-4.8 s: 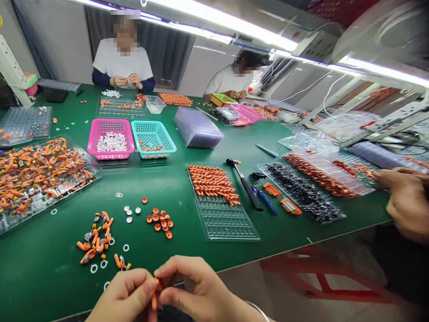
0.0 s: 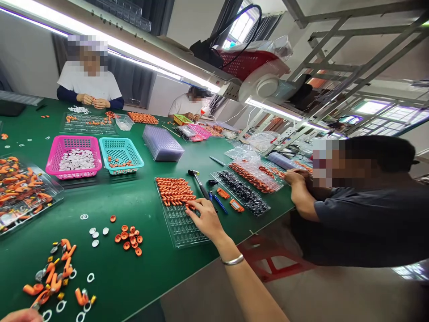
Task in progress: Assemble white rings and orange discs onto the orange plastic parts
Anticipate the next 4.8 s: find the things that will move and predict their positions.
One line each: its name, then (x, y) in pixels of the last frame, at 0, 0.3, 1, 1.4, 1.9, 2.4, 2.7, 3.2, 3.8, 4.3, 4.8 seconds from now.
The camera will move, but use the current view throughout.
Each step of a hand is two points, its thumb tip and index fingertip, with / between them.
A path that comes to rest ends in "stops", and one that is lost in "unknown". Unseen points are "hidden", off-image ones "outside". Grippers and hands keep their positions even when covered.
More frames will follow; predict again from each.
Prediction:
orange earbud assembly: (190, 207) (189, 208) (197, 214) stops
orange earbud body with stem: (82, 297) (82, 297) (92, 305) outside outside outside outside (111, 319) (103, 321) (123, 313) (137, 301)
small white disc: (95, 242) (95, 242) (95, 242) (95, 242) (95, 242) (95, 242) (95, 242) (95, 242) (95, 242) (95, 242) (97, 266)
right hand: (187, 208)/(187, 203) (191, 208)/(188, 203) (94, 308)/(76, 318) outside outside outside outside (93, 316)/outside (95, 309)/outside (109, 314)/outside (123, 302)/(127, 310)

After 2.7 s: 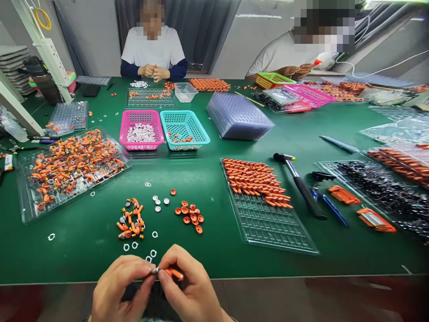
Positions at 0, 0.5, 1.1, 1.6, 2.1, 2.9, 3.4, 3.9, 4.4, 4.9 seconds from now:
orange earbud body with stem: (170, 273) (166, 262) (160, 261) (176, 263) (189, 260) (174, 270) (173, 273) (173, 274) stops
small white disc: (158, 208) (158, 208) (158, 208) (158, 208) (161, 227) (168, 267) (165, 270) (166, 272) (168, 277) (175, 275)
left hand: (146, 276)/(151, 272) (147, 266)/(150, 259) (149, 264)/(156, 266) (148, 257)/(152, 263) (157, 203)/(161, 212) (164, 269)/(168, 267) (168, 273)/(166, 271) (170, 277)/(165, 270) (167, 283)/(163, 276) (173, 277)/(166, 268)
right hand: (161, 271)/(161, 281) (161, 257)/(162, 269) (162, 253)/(163, 264) (174, 262)/(177, 270) (186, 258)/(186, 265) (169, 269)/(175, 278) (167, 271)/(171, 280) (166, 271)/(173, 279) (164, 278)/(169, 284) (179, 279)/(168, 278)

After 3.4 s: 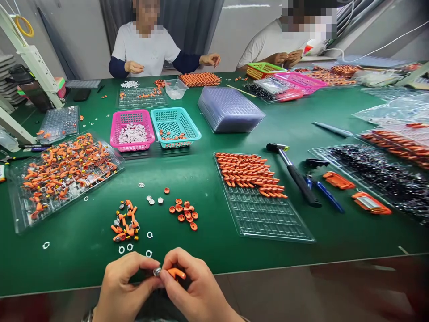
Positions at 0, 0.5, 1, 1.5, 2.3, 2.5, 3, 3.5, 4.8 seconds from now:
orange earbud body with stem: (172, 273) (172, 274) (171, 276) (177, 276) (228, 251) (222, 251) (187, 261) (183, 267) (171, 268)
small white disc: (157, 272) (158, 274) (158, 279) (163, 277) (215, 246) (208, 245) (175, 260) (171, 263) (169, 263)
round orange cap: (194, 226) (194, 226) (194, 226) (194, 226) (182, 243) (179, 248) (170, 261) (167, 264) (164, 262)
left hand: (163, 274)/(160, 272) (163, 278)/(159, 272) (160, 285)/(155, 278) (164, 279)/(158, 270) (193, 223)/(192, 229) (188, 234)/(192, 238) (168, 265)/(176, 261) (164, 267)/(170, 264) (167, 267)/(167, 267)
right hand: (162, 272)/(166, 281) (161, 272)/(168, 280) (158, 279)/(164, 285) (172, 280)/(164, 279) (218, 247)/(217, 255) (210, 247)/(212, 255) (178, 259)/(181, 268) (175, 263)/(178, 273) (175, 265)/(169, 266)

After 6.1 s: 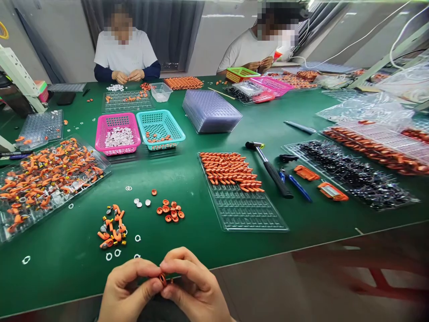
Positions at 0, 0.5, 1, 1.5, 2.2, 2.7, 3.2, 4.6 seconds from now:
orange earbud body with stem: (164, 281) (165, 283) (164, 289) (163, 290) (162, 290) (162, 290) (161, 289) hidden
left hand: (163, 281)/(161, 278) (162, 282)/(160, 286) (151, 283)/(161, 283) (147, 285)/(160, 283) (147, 292)/(160, 283) (145, 287)/(157, 283) unknown
right hand: (164, 293)/(159, 272) (163, 299)/(164, 279) (167, 294)/(166, 276) (167, 293)/(168, 277) (166, 292)/(168, 280) (167, 296)/(168, 281) (166, 287)/(164, 277) (164, 316)/(168, 316)

